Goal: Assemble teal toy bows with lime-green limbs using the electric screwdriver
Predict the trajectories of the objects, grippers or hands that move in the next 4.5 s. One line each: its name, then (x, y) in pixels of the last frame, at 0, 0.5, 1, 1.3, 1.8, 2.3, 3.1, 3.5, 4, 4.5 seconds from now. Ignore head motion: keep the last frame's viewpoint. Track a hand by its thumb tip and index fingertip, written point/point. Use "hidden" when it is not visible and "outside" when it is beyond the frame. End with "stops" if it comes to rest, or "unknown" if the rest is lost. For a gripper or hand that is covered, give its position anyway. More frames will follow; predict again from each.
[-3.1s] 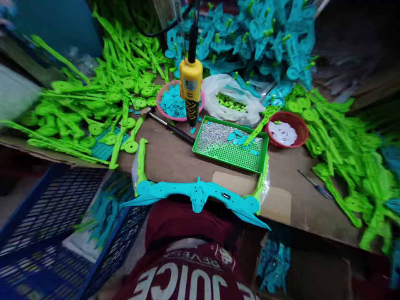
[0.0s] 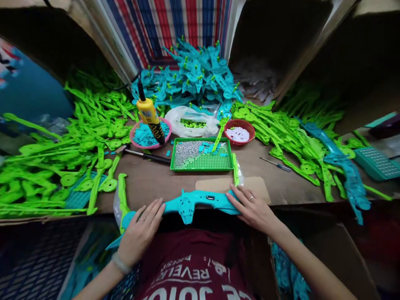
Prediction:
teal toy bow with lime-green limbs: (186, 205) (201, 194) (195, 186) (184, 187) (154, 184) (151, 185) (196, 187) (210, 185) (211, 186) (202, 184)
yellow electric screwdriver: (150, 117) (150, 117) (150, 117) (150, 117) (150, 117) (150, 117) (150, 117) (164, 113) (187, 132) (186, 131)
left hand: (156, 221)/(166, 205) (177, 207)/(187, 194) (201, 204)/(205, 187) (193, 211)/(196, 198) (132, 203)/(143, 204) (134, 205)/(146, 206) (155, 211)/(165, 208) (158, 216)/(168, 214) (160, 222)/(165, 221) (155, 211)/(165, 210)
right hand: (237, 211)/(226, 195) (256, 208)/(252, 194) (244, 186)/(241, 166) (204, 205)/(195, 178) (140, 209)/(143, 184) (141, 215)/(142, 192) (156, 136)/(162, 128) (153, 130)/(157, 123) (174, 139)/(182, 136) (174, 138)/(181, 134)

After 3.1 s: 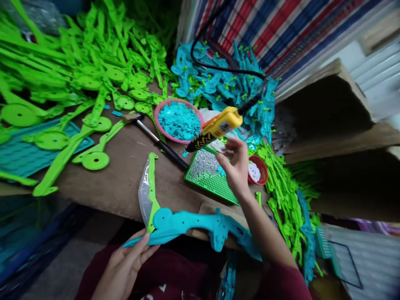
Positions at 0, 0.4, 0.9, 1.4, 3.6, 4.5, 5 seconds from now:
yellow electric screwdriver: (217, 127) (237, 138) (237, 166) (237, 164) (292, 184) (268, 170) (291, 184)
left hand: (149, 232)/(157, 226) (147, 236)/(155, 232) (144, 243)/(146, 238) (150, 232)/(156, 228) unknown
right hand: (208, 154)/(213, 144) (213, 148)/(214, 138) (218, 163)/(223, 160) (218, 161)/(224, 158) (266, 182)/(275, 174) (246, 169)/(248, 157) (264, 181)/(270, 170)

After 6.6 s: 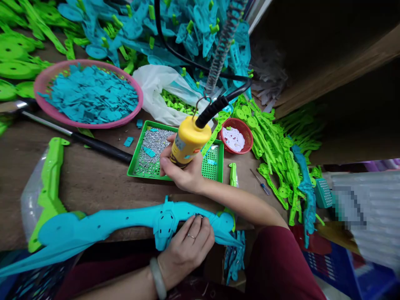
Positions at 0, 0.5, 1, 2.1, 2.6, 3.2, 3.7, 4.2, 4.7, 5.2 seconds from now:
teal toy bow with lime-green limbs: (165, 223) (165, 222) (175, 238) (165, 239) (157, 229) (158, 216) (158, 217) (167, 214) (167, 214) (164, 212)
yellow electric screwdriver: (187, 142) (185, 145) (211, 144) outside (298, 295) (306, 226) (208, 145) (253, 142) (258, 136) (232, 139)
left hand: (207, 234)/(211, 225) (206, 236)/(211, 225) (211, 273)/(216, 272) (229, 237)/(232, 241) (226, 236)/(229, 239) (230, 254)/(235, 263) (210, 240)/(222, 226) (150, 149)/(153, 153) (173, 195)/(185, 198) (195, 229)/(201, 221)
right hand: (155, 159)/(169, 142) (152, 160)/(164, 142) (174, 162)/(184, 146) (276, 299)/(296, 276) (245, 277)/(262, 255) (253, 248)/(247, 210) (190, 177)/(196, 158) (216, 159)/(227, 153) (223, 152)/(231, 146) (216, 157)/(226, 141)

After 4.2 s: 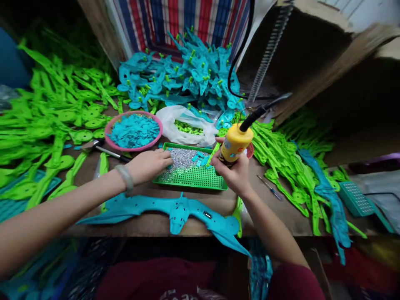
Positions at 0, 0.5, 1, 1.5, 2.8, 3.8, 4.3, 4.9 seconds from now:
yellow electric screwdriver: (234, 144) (240, 140) (223, 146) (221, 148) (275, 156) (185, 150) (152, 141) (105, 129)
left hand: (166, 161)/(169, 165) (184, 193)/(193, 197) (203, 223)/(210, 219) (199, 228)/(208, 221) (222, 204)/(222, 197) (200, 172)/(199, 162) unknown
right hand: (211, 160)/(218, 155) (216, 155)/(223, 151) (213, 160)/(219, 148) (211, 162)/(220, 148) (245, 174)/(230, 150) (195, 166)/(191, 151) unknown

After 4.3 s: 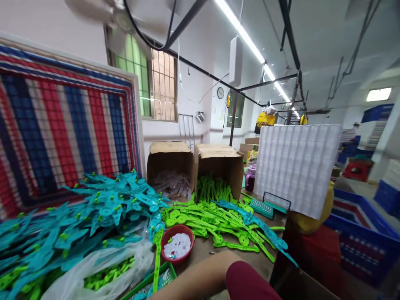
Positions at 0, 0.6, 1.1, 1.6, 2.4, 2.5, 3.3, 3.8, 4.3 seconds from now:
teal toy bow with lime-green limbs: (200, 299) (200, 299) (200, 299) (200, 299) (200, 299) (200, 299) outside outside outside
yellow electric screwdriver: outside outside outside outside outside outside (112, 261) (132, 277) (130, 280)

